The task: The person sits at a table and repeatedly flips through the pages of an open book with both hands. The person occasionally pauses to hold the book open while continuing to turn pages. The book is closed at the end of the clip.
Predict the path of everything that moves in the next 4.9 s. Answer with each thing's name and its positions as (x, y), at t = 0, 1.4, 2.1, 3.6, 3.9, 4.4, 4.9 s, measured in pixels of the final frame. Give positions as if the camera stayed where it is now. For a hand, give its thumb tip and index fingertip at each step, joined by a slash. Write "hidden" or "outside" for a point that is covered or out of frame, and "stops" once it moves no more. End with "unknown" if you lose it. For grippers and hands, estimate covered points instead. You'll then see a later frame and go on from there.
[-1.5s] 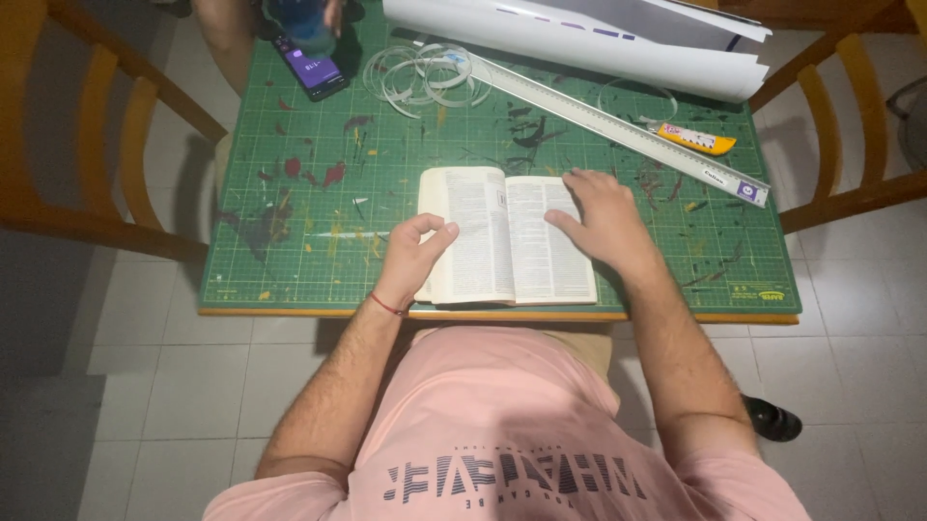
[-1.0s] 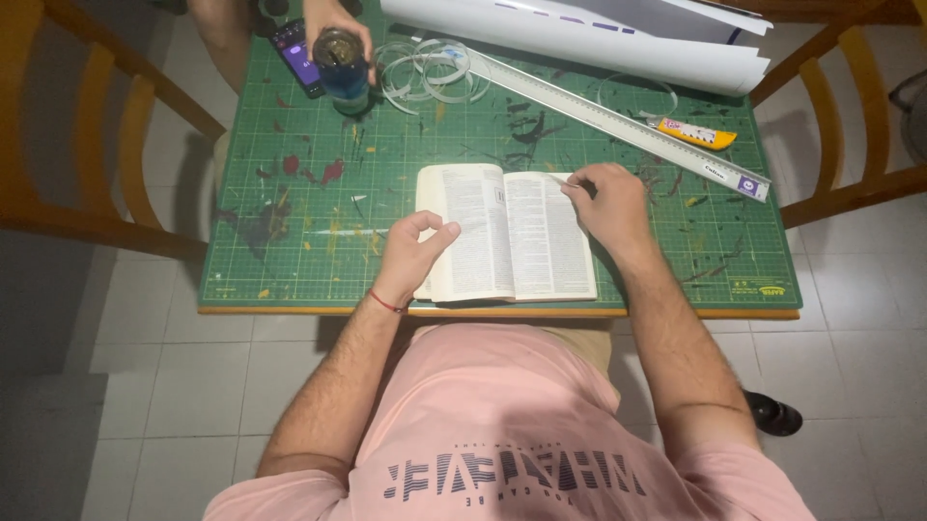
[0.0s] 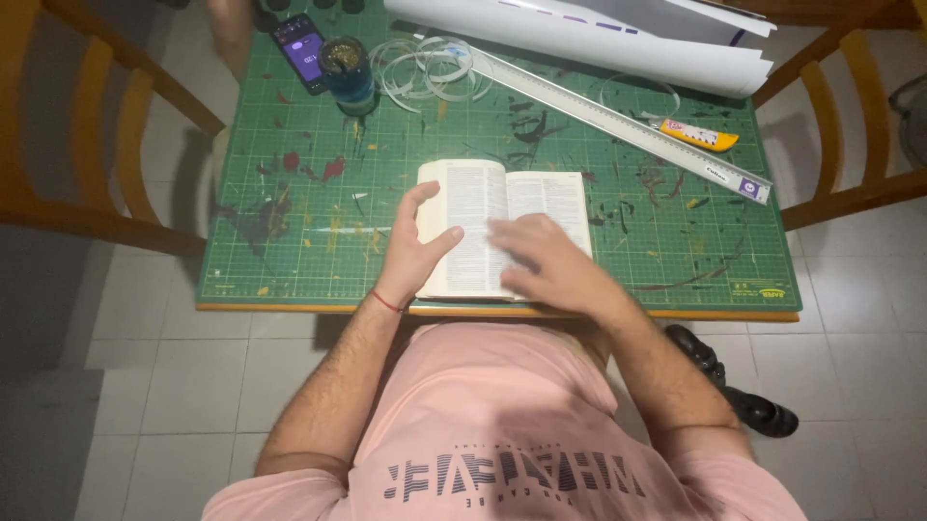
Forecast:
right hand: (497, 279)/(477, 240) (493, 311)/(469, 250) (532, 240)/(569, 163) (527, 240)/(558, 171) (529, 242)/(558, 170) (583, 209)/(574, 172) (491, 308)/(470, 258)

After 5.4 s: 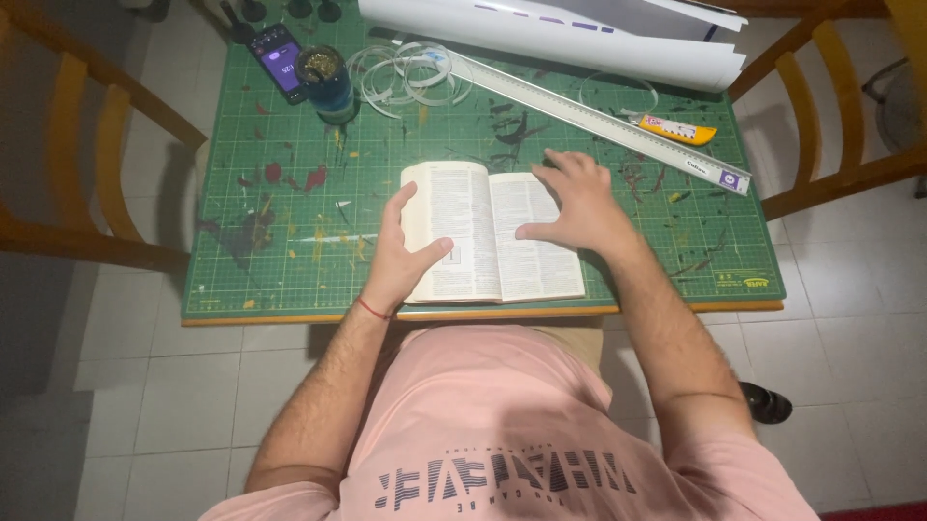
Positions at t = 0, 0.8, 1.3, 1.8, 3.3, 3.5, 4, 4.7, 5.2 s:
left hand: (451, 243)/(409, 186) (449, 241)/(423, 189) (451, 244)/(417, 190) (451, 245)/(417, 191) (471, 216)/(455, 193) stops
right hand: (513, 240)/(534, 171) (513, 288)/(474, 256) (505, 259)/(513, 202) (530, 219)/(553, 180) (522, 224)/(546, 169) (527, 224)/(547, 173) (560, 212)/(561, 174) (486, 234)/(543, 152) (535, 234)/(537, 227)

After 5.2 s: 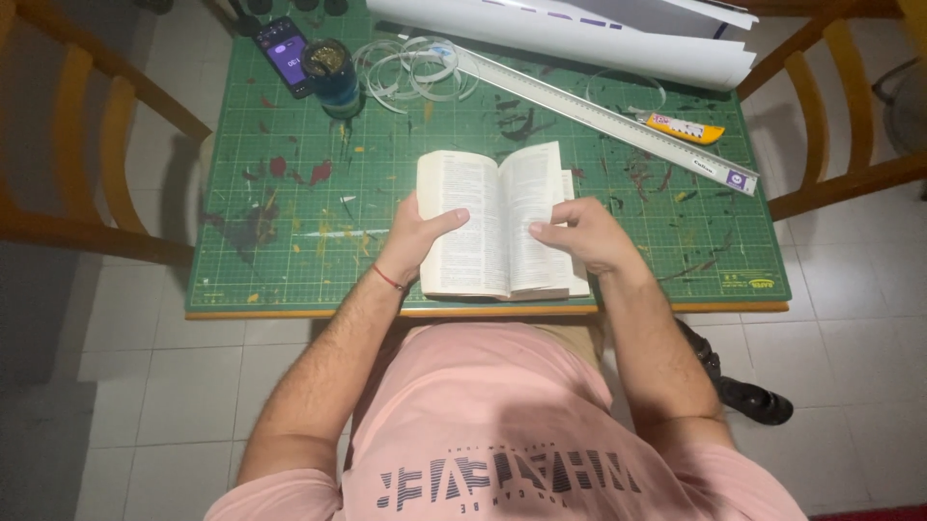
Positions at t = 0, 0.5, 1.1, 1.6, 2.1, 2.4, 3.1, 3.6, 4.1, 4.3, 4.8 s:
left hand: (477, 214)/(459, 190) (482, 210)/(458, 176) (454, 200)/(446, 178) (458, 217)/(423, 153) (453, 220)/(444, 167) (452, 204)/(452, 180) (455, 209)/(422, 156) (448, 205)/(431, 162) (457, 214)/(422, 158) stops
right hand: (540, 232)/(542, 225) (496, 226)/(506, 217) (471, 234)/(485, 220) (530, 230)/(532, 218) (572, 226)/(566, 228) (496, 246)/(473, 236) (586, 222)/(591, 196) (490, 313)/(461, 265) (510, 239)/(525, 190) (521, 224)/(545, 169) (570, 179)/(566, 176)

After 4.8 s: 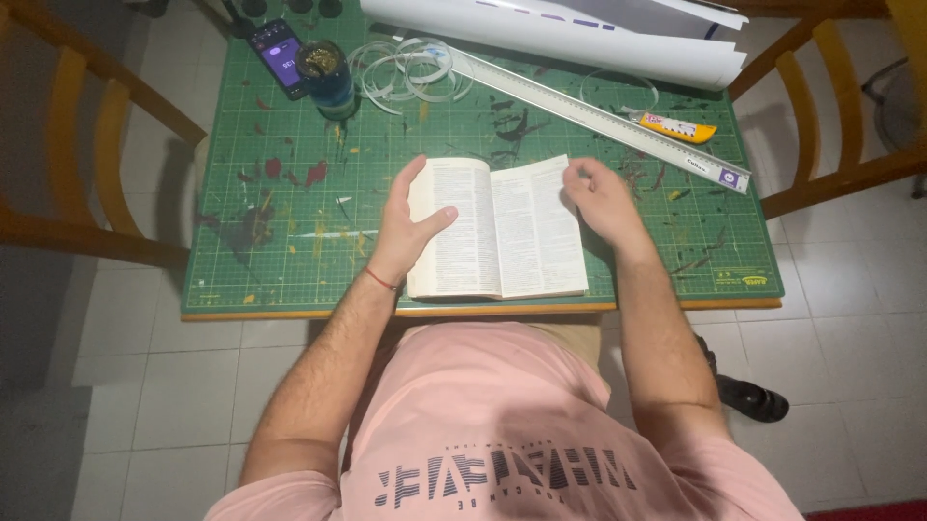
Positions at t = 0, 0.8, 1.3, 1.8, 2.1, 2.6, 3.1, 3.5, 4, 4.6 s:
left hand: (455, 211)/(418, 156) (444, 201)/(417, 158) (454, 212)/(417, 157) (457, 212)/(420, 158) (456, 212)/(420, 158) (455, 213)/(420, 158) (453, 211)/(418, 158) (458, 213)/(422, 159) (453, 212)/(421, 159) (457, 210)/(434, 173)
right hand: (564, 177)/(561, 175) (474, 306)/(460, 255) (526, 208)/(548, 165) (545, 182)/(550, 175) (551, 177)/(557, 177) (554, 179)/(560, 175) (556, 233)/(569, 179) (476, 236)/(503, 153) (512, 188)/(495, 170) (458, 285)/(450, 257)

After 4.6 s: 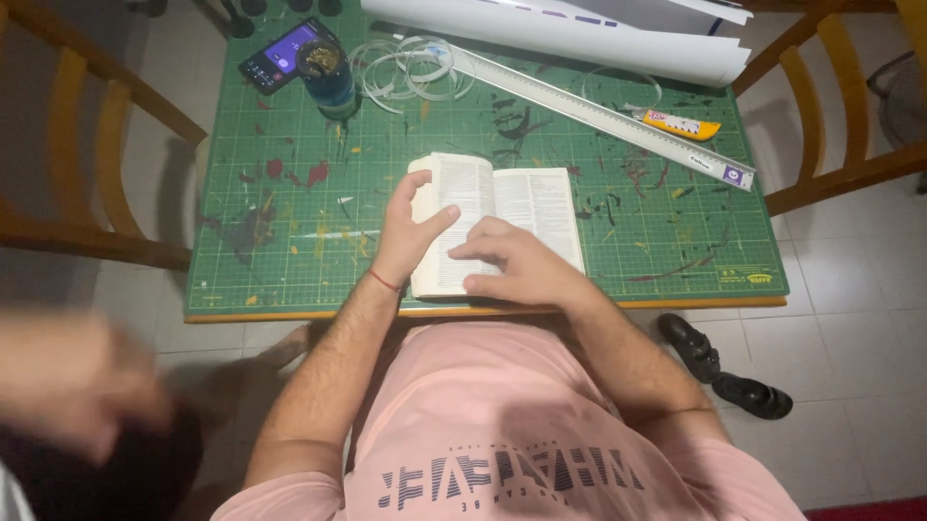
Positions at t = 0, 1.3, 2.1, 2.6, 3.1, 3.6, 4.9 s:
left hand: (458, 210)/(435, 172) (454, 210)/(421, 157) (458, 214)/(425, 161) (458, 213)/(426, 161) (458, 215)/(428, 161) (457, 211)/(426, 160) (425, 177)/(405, 154)
right hand: (460, 285)/(452, 257) (533, 277)/(493, 223) (537, 201)/(554, 167) (539, 193)/(556, 168) (521, 257)/(495, 213) (494, 241)/(495, 207) (456, 299)/(440, 239)

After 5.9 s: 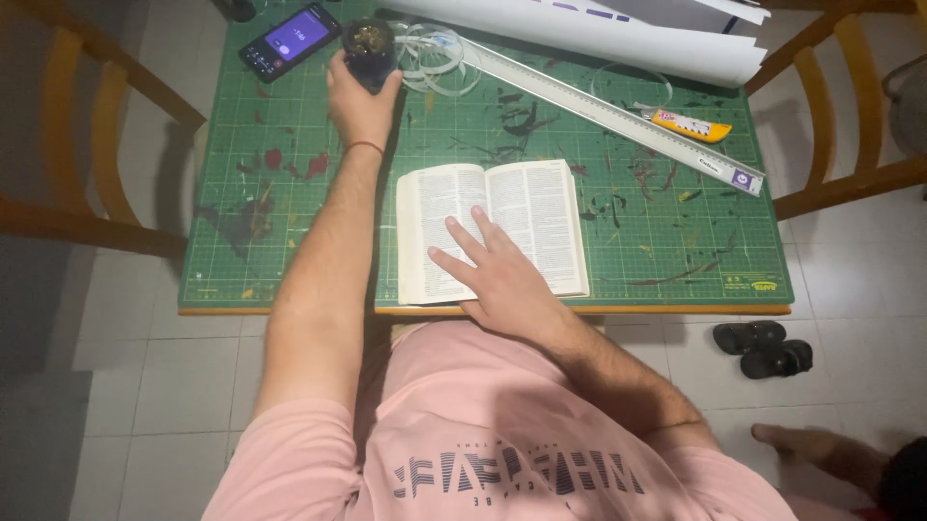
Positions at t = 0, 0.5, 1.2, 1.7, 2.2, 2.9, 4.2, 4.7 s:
left hand: (397, 72)/(350, 53) (392, 112)/(384, 135) (464, 210)/(441, 173) (464, 208)/(440, 174) (464, 209)/(440, 173) (465, 211)/(444, 173) (442, 186)/(438, 165) (460, 206)/(443, 176)
right hand: (468, 302)/(431, 252) (462, 293)/(439, 240) (538, 216)/(554, 163) (569, 228)/(544, 193) (500, 268)/(486, 225) (550, 206)/(568, 169) (456, 233)/(465, 201) (472, 268)/(461, 255)

